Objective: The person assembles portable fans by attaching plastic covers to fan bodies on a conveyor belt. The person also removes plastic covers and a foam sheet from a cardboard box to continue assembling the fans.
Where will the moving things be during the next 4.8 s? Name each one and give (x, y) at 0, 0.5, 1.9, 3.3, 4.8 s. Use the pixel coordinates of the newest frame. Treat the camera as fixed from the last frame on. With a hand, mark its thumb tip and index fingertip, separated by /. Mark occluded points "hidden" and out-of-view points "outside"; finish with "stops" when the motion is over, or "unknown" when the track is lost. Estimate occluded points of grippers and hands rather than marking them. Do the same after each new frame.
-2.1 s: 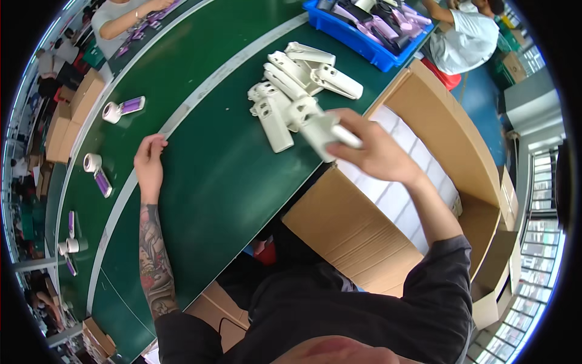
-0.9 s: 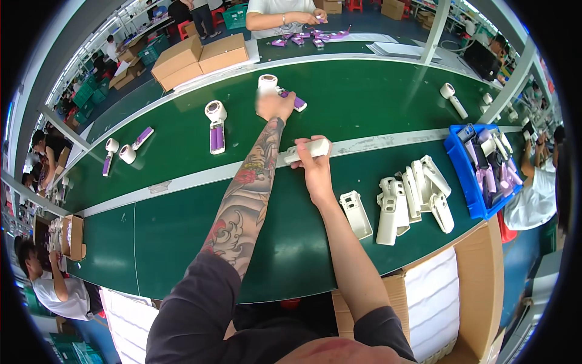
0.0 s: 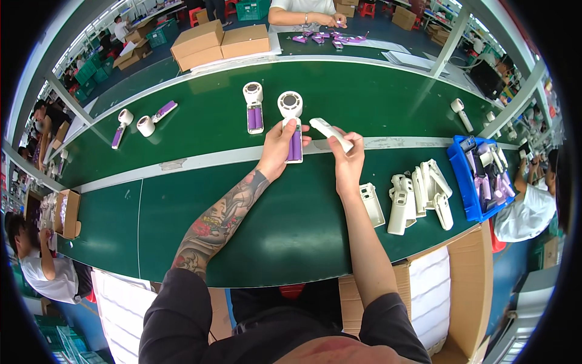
white fan body with purple batteries: (292, 126) (298, 121) (298, 133) (328, 117) (328, 117)
white fan body with purple batteries: (254, 106) (254, 106) (254, 106) (303, 101) (269, 134)
white plastic handle cover: (331, 135) (294, 141) (287, 153) (335, 124) (335, 124)
white plastic handle cover: (372, 205) (372, 205) (372, 205) (372, 205) (309, 150)
left hand: (293, 122)/(300, 124) (303, 129)/(313, 124) (321, 150)/(317, 127) (313, 115)/(297, 99) (277, 130)/(285, 130)
right hand: (335, 139)/(343, 131) (312, 153)/(317, 131) (314, 154)/(316, 138) (362, 133)/(362, 127) (316, 141)/(311, 134)

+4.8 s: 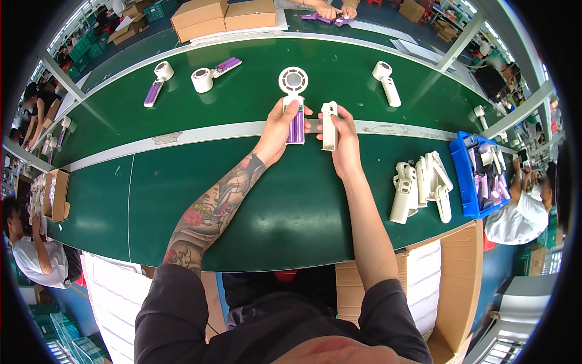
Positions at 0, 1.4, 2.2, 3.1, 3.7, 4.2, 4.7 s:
white fan body with purple batteries: (294, 103) (303, 113) (294, 103) (293, 104) (328, 102) (329, 56) (329, 56)
white fan body with purple batteries: (215, 75) (215, 75) (215, 75) (215, 75) (215, 75) (260, 66) (226, 96)
white plastic handle cover: (329, 126) (326, 115) (300, 120) (300, 120) (330, 115) (337, 71) (337, 71)
white plastic handle cover: (401, 200) (401, 200) (401, 200) (401, 200) (401, 200) (401, 200) (376, 192)
left hand: (296, 102)/(302, 103) (302, 114)/(313, 107) (304, 114)/(311, 104) (312, 132)/(307, 107) (265, 89)/(246, 78) (267, 75)/(253, 72) (233, 71)/(254, 73)
right hand: (335, 117)/(328, 110) (322, 121)/(330, 109) (304, 133)/(310, 110) (302, 138)/(307, 114) (336, 112)/(327, 108) (393, 171)/(411, 151) (380, 199)/(390, 171)

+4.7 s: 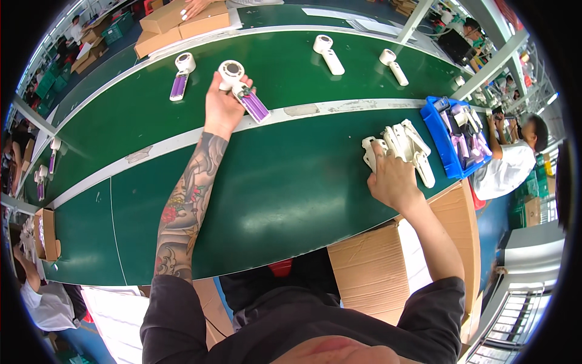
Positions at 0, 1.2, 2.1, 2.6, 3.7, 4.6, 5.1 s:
white fan body with purple batteries: (242, 89) (242, 95) (263, 74) (262, 56) stops
white fan body with purple batteries: (182, 76) (182, 76) (196, 64) (204, 61) (211, 90) (214, 89) (219, 92)
white plastic handle cover: (377, 159) (262, 109) (271, 88) (266, 69) stops
white plastic handle cover: (416, 137) (416, 137) (416, 137) (408, 139) (215, 107) (214, 113) (219, 115)
left hand: (218, 73)/(237, 72) (268, 117)/(266, 92) (209, 84)/(193, 73) (197, 80)/(189, 70) (208, 94)/(222, 84) (228, 103)/(231, 84) (230, 110)/(229, 88)
right hand: (376, 168)/(380, 142) (268, 122)/(278, 106) (288, 101)/(283, 97) (407, 129)/(407, 117) (235, 116)/(235, 89) (236, 123)/(233, 94) (233, 123)/(240, 95)

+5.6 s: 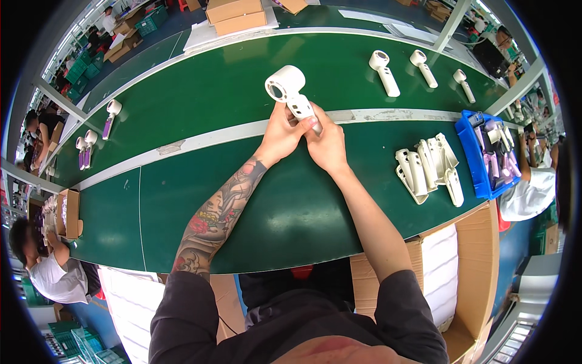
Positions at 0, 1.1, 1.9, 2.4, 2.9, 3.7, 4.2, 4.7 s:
white fan body with purple batteries: (293, 96) (313, 97) (317, 88) (328, 55) stops
white fan body with purple batteries: (111, 118) (111, 118) (111, 118) (111, 118) (111, 118) (111, 118) (111, 118) (120, 101)
white plastic handle cover: (304, 113) (316, 115) (320, 100) (334, 67) stops
white plastic handle cover: (454, 187) (454, 187) (454, 187) (454, 187) (450, 190) (453, 152) (310, 95) (252, 119)
left hand: (312, 123)/(301, 96) (317, 140)/(315, 103) (291, 113)/(298, 105) (289, 115)/(298, 108) (287, 115)/(297, 111) (283, 115)/(294, 112) (243, 96)/(244, 86) (126, 116)/(114, 114)
right hand: (308, 131)/(310, 106) (312, 115)/(315, 113) (328, 109)/(319, 105) (444, 151)/(443, 133) (445, 200)/(453, 178) (449, 151)/(459, 143) (306, 97)/(312, 89) (252, 116)/(255, 110)

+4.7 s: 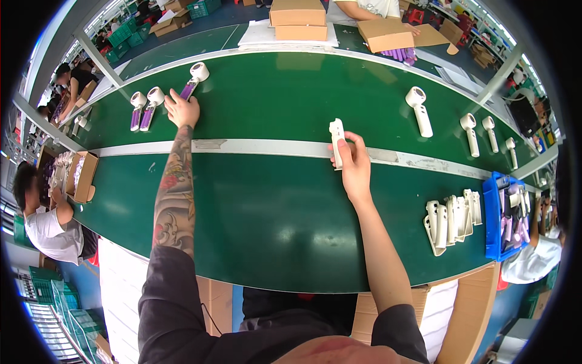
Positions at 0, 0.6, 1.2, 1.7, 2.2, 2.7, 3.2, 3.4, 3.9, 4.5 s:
white fan body with purple batteries: (194, 81) (234, 68) (318, 130) (326, 136) (320, 139) (325, 143) (325, 140) (336, 144) (356, 143) (415, 125)
white plastic handle cover: (337, 144) (340, 148) (340, 151) (334, 154) (328, 157) (332, 157) (331, 157) (336, 162) (357, 158) (417, 139)
left hand: (190, 97)/(176, 91) (235, 73)/(245, 75) (308, 122)/(321, 122) (325, 140)/(332, 128) (333, 151)/(336, 132) (335, 160)/(338, 135) (339, 164)/(337, 142) (322, 143)/(329, 141) (327, 150)/(336, 151) (322, 151)/(331, 152)
right hand: (340, 141)/(340, 136) (346, 147)/(345, 136) (333, 159)/(341, 137) (333, 162)/(341, 140) (327, 162)/(341, 135) (331, 172)/(337, 148) (328, 170)/(335, 148) (336, 157)/(328, 147) (365, 146)/(350, 143) (422, 146)/(423, 133)

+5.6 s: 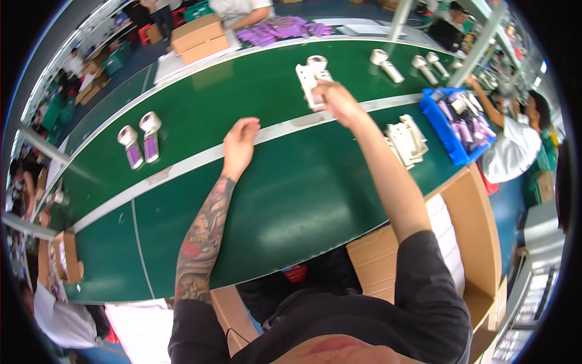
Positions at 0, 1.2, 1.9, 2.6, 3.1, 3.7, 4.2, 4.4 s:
white fan body with purple batteries: (150, 136) (227, 114) (230, 126) (233, 118) (240, 120) (257, 120) (273, 81) (273, 81)
white fan body with purple batteries: (131, 147) (131, 147) (131, 147) (131, 147) (131, 147) (131, 147) (175, 120) (180, 120)
white plastic handle cover: (310, 87) (275, 123) (255, 133) (251, 132) (254, 132) (269, 132) (279, 90) (279, 90)
left hand: (252, 127)/(257, 122) (238, 119)/(241, 118) (234, 124)/(244, 122) (246, 127)/(251, 116) (258, 138)/(252, 119) (234, 122)/(234, 123) (186, 140)/(171, 130) (182, 139)/(168, 128)
right hand: (316, 92)/(308, 89) (283, 113)/(266, 111) (253, 139)/(255, 120) (254, 145)/(253, 118) (259, 148)/(257, 126) (269, 131)/(257, 131) (305, 107)/(298, 101) (378, 99)/(373, 94)

